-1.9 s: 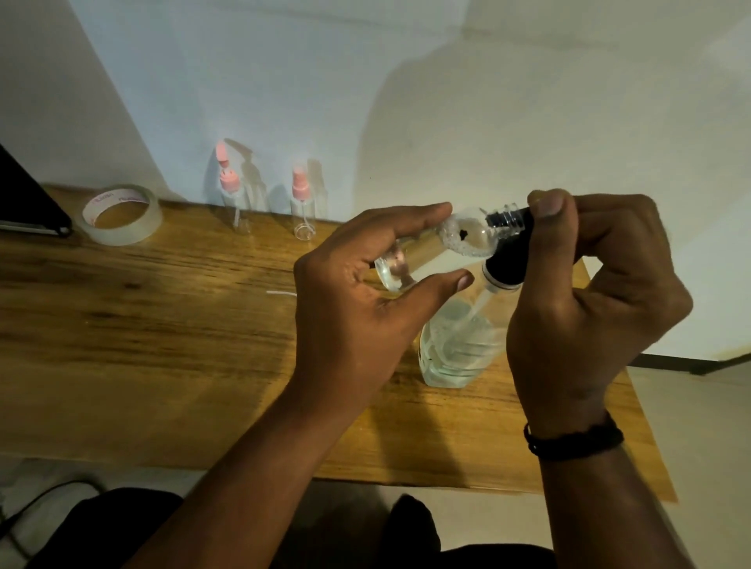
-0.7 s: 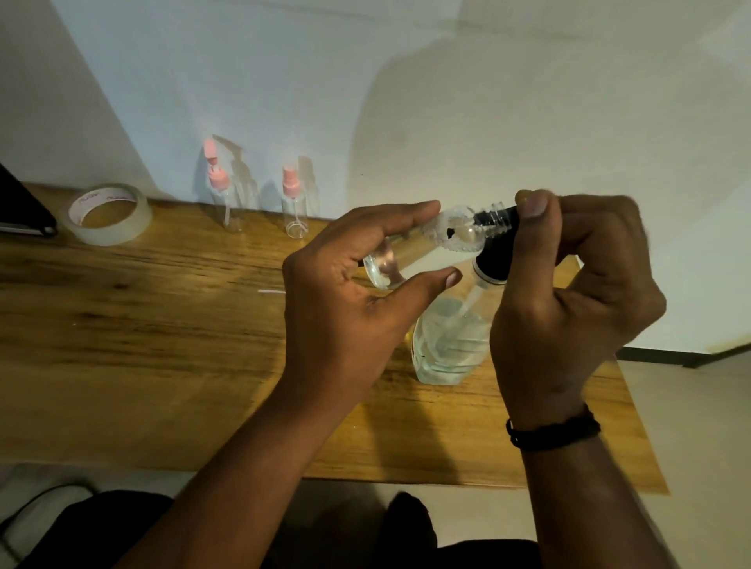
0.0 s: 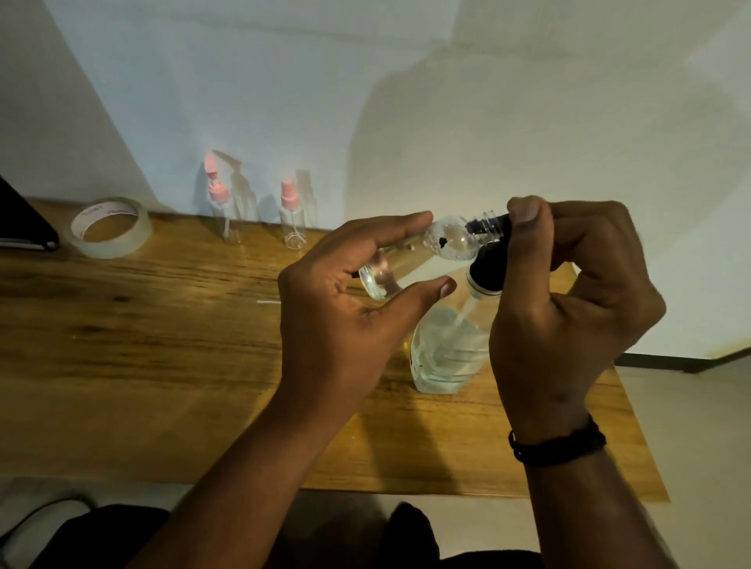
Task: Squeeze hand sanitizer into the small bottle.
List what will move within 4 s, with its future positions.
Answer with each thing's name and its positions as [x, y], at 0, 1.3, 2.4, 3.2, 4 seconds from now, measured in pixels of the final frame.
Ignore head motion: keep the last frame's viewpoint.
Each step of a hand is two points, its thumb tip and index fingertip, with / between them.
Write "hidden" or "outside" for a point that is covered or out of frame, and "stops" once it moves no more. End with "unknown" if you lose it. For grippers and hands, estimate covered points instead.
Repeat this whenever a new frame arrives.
small clear bottle with rounded shoulders: [425, 252] [414, 255] [421, 254] [381, 219] [304, 224]
white spray cap with tube: [275, 302] [275, 302] [275, 302] [275, 302] [323, 344]
left hand: [443, 280]/[413, 211] [435, 282]/[402, 215] [441, 279]/[410, 215] [385, 250]/[353, 184] [321, 248]/[293, 202]
right hand: [542, 213]/[511, 249] [533, 213]/[501, 251] [565, 207]/[529, 239] [574, 195]/[539, 223] [308, 337]/[323, 321]

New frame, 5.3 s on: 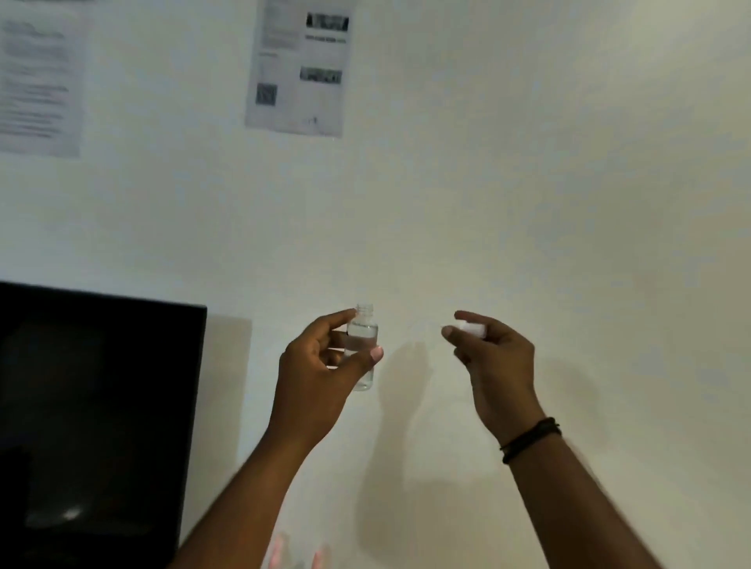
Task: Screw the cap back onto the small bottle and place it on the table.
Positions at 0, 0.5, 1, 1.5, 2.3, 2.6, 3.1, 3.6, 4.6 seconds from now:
small clear bottle with rounded shoulders: [361, 346] [377, 298] [369, 295] [382, 311] [382, 349] stops
white spray cap with tube: [472, 332] [512, 198] [476, 215] [392, 233] [391, 290] [393, 284] [400, 288] [396, 299] [393, 302]
left hand: [382, 348]/[361, 313] [395, 293]/[377, 252] [387, 289]/[370, 250] [405, 303]/[384, 264] [405, 348]/[383, 310] [408, 344]/[381, 303] [414, 345]/[384, 305] [415, 346]/[387, 313] [412, 352]/[382, 316]
right hand: [445, 333]/[453, 319] [495, 199]/[489, 191] [461, 218]/[450, 214] [372, 246]/[386, 215] [389, 291]/[391, 270] [382, 289]/[393, 269] [381, 285]/[404, 278] [394, 293]/[400, 288] [383, 309]/[390, 290]

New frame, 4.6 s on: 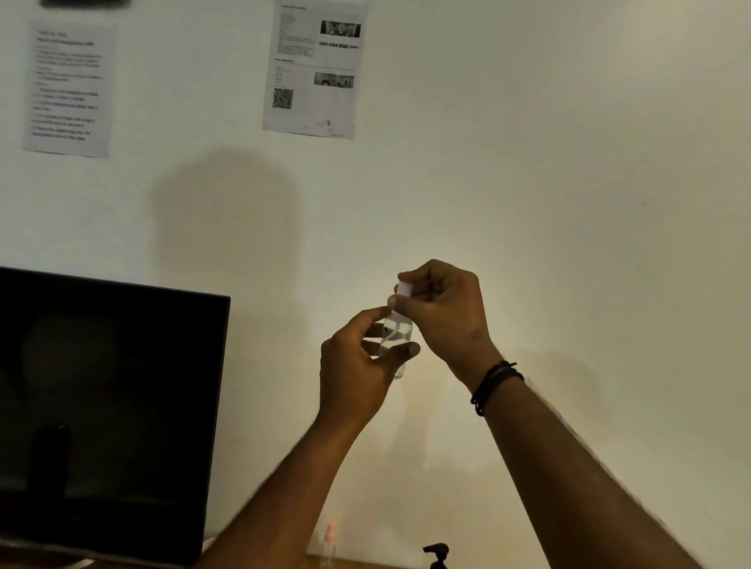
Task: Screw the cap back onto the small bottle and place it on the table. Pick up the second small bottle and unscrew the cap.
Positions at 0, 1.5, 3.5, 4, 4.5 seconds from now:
small clear bottle with rounded shoulders: [395, 337] [369, 424] [371, 542] stops
white spray cap with tube: [402, 296] [376, 389] [373, 527] stops
left hand: [419, 339]/[392, 308] [383, 427]/[369, 397] [325, 553]/[326, 543] unknown
right hand: [394, 302]/[400, 285] [364, 402]/[377, 389] [336, 537]/[342, 531] [328, 541]/[336, 533] [320, 533]/[333, 523]

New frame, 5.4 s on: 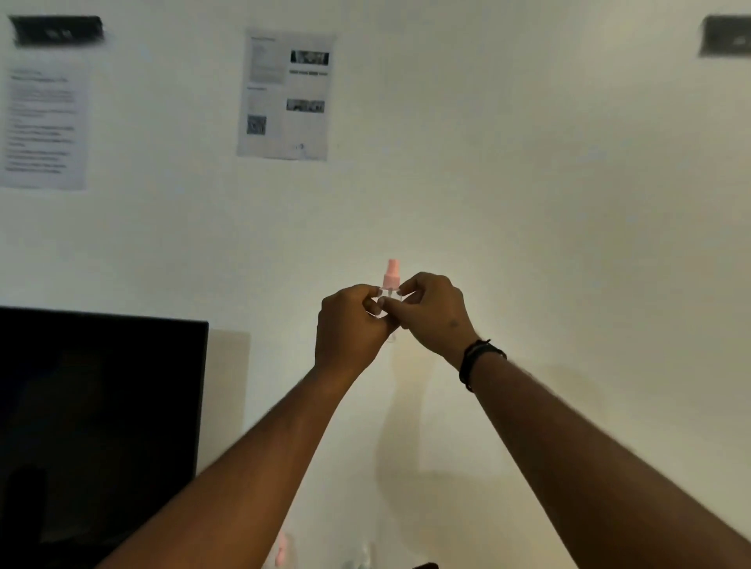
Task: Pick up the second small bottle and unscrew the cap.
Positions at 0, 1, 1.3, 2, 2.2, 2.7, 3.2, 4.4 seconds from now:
small clear cylindrical bottle: [390, 311] [370, 330] [365, 342] [366, 354] [367, 353] [367, 360] [369, 365] [369, 371]
pink spray cap with tube: [392, 275] [374, 290] [370, 299] [368, 314] [368, 315] [369, 323] stops
left hand: [401, 308]/[382, 293] [384, 326]/[360, 321] [378, 341]/[360, 332] [375, 354]/[358, 343] [375, 351]/[358, 341] [377, 357]/[360, 348] [379, 361]/[362, 354] [381, 367]/[363, 354]
right hand: [383, 300]/[400, 298] [358, 292]/[380, 299] [358, 307]/[374, 311] [363, 324]/[366, 313] [343, 297]/[373, 303] [343, 316]/[371, 316] [346, 326]/[367, 319] [369, 336]/[367, 332]

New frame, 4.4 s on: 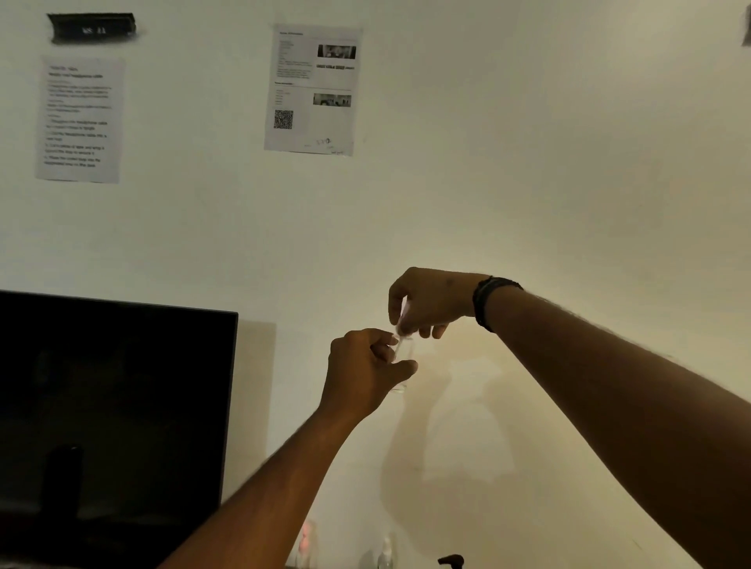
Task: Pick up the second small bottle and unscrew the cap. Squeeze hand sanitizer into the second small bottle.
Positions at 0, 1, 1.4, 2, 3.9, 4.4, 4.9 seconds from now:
small clear cylindrical bottle: [401, 364] [398, 385] [378, 441] outside hidden outside outside
pink spray cap with tube: [404, 319] [423, 312] [446, 355] outside hidden hidden hidden
left hand: [413, 360]/[395, 347] [410, 390]/[393, 374] [390, 451]/[374, 432] outside unknown
right hand: [402, 329]/[401, 324] [415, 320]/[423, 319] [431, 356]/[440, 358] outside unknown

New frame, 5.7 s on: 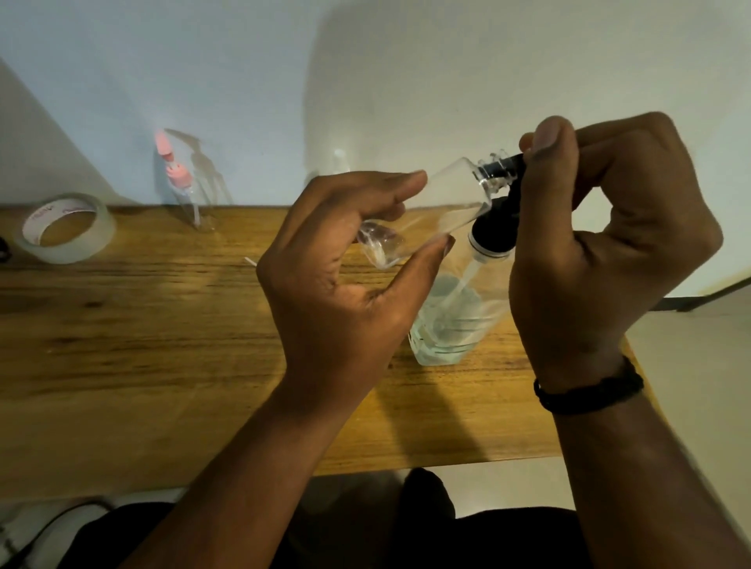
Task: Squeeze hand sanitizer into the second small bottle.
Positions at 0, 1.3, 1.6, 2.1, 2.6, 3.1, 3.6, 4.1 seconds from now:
left hand: [440, 227]/[399, 181] [436, 246]/[391, 197] [438, 244]/[393, 194] [438, 243]/[394, 197] [434, 240]/[390, 194] stops
right hand: [577, 129]/[534, 195] [572, 145]/[533, 205] [580, 137]/[538, 195] [556, 139]/[549, 173] [536, 134]/[544, 170] [538, 143]/[540, 173] stops

